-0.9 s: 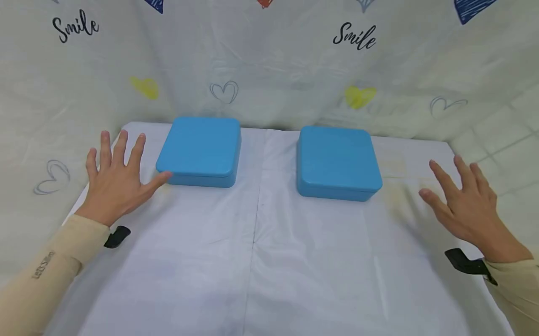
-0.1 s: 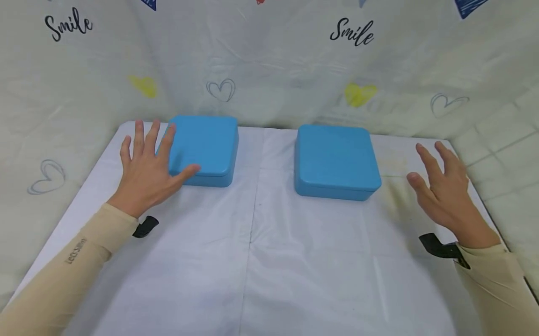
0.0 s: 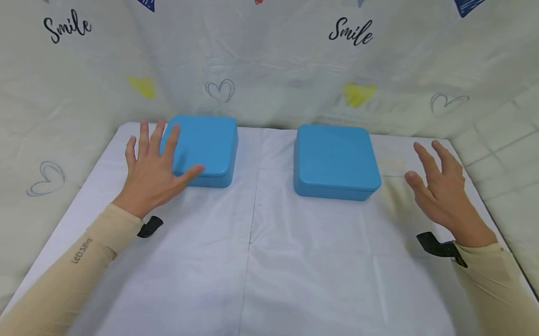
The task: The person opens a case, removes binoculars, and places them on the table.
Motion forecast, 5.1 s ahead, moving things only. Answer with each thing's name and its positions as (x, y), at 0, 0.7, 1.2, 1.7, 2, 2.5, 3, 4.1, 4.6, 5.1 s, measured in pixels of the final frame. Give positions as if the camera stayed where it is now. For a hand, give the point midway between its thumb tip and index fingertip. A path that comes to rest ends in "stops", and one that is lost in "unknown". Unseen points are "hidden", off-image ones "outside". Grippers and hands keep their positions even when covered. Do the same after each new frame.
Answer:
left hand: (195, 146) (238, 135) (273, 142) (294, 150) (301, 153) (309, 162) (313, 166) (316, 161) (315, 166) (314, 166)
right hand: (421, 157) (401, 147) (389, 143) (386, 143) (386, 143) (382, 145) (382, 149) (378, 160) (378, 168) (378, 168)

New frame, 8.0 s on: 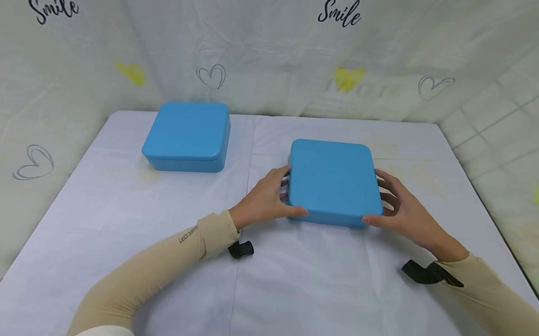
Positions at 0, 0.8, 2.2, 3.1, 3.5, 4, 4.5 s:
blue plastic case base: (333, 192) (335, 202) (335, 208) stops
blue plastic case lid: (334, 178) (336, 189) (337, 198) stops
left hand: (306, 187) (306, 198) (300, 193) (300, 190) stops
right hand: (377, 193) (380, 205) (393, 197) (388, 195) stops

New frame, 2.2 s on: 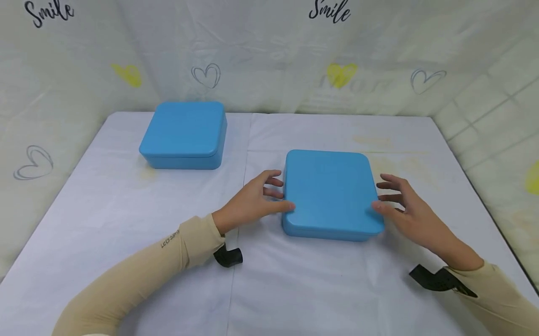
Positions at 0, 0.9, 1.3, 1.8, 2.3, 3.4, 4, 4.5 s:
blue plastic case lid: (331, 191) (331, 191) (331, 191) (331, 191) (331, 191) (330, 190) (332, 186) (343, 182)
left hand: (295, 188) (294, 185) (294, 184) (295, 182) (295, 182) (292, 181) (294, 177) (303, 172)
right hand: (386, 189) (381, 188) (379, 187) (377, 188) (378, 188) (379, 186) (383, 184) (395, 180)

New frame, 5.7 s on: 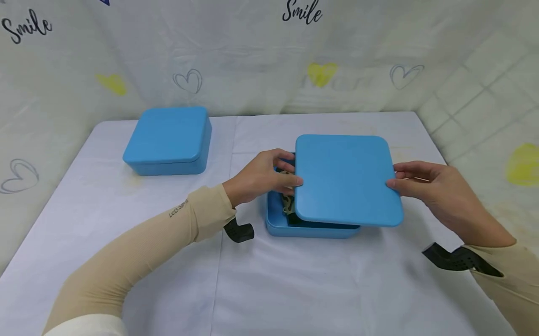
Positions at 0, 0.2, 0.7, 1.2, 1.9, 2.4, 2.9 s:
blue plastic case lid: (346, 178) (351, 178) (360, 176) (368, 174) (374, 166) (375, 156) (374, 147)
left hand: (305, 169) (310, 168) (320, 164) (328, 165) (333, 156) (334, 146) (335, 137)
right hand: (401, 177) (405, 177) (413, 175) (420, 173) (425, 166) (425, 156) (424, 146)

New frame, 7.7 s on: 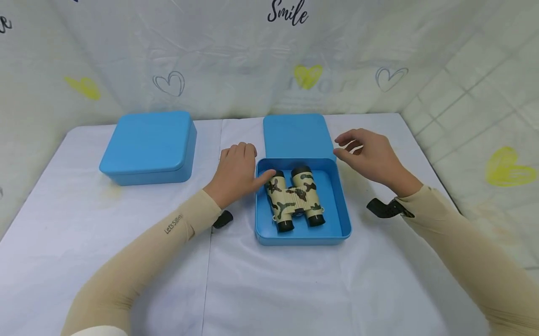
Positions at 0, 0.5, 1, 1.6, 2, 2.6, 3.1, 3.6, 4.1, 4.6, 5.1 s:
left hand: (271, 166) (270, 187) (260, 183) stops
right hand: (344, 147) (331, 161) (315, 179) (309, 195) (302, 202) (302, 206) (300, 208) (301, 212) (301, 216) stops

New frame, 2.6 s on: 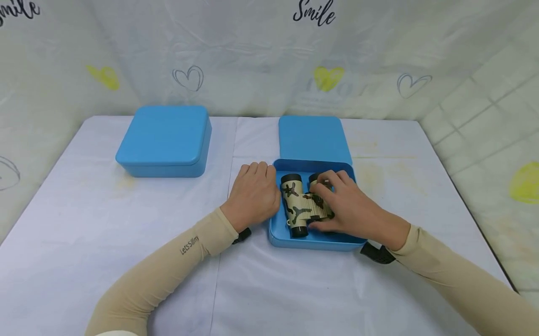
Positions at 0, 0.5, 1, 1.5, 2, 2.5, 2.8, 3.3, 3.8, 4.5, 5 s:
camouflage binoculars: (310, 204) (310, 206) (311, 207) (312, 210) (311, 210) (313, 211) (314, 211) (315, 207) (321, 202) (335, 194) (344, 190)
right hand: (318, 210) (316, 212) (317, 216) (317, 220) (315, 221) (315, 222) (316, 221) (318, 217) (325, 209) (340, 203) (350, 199)

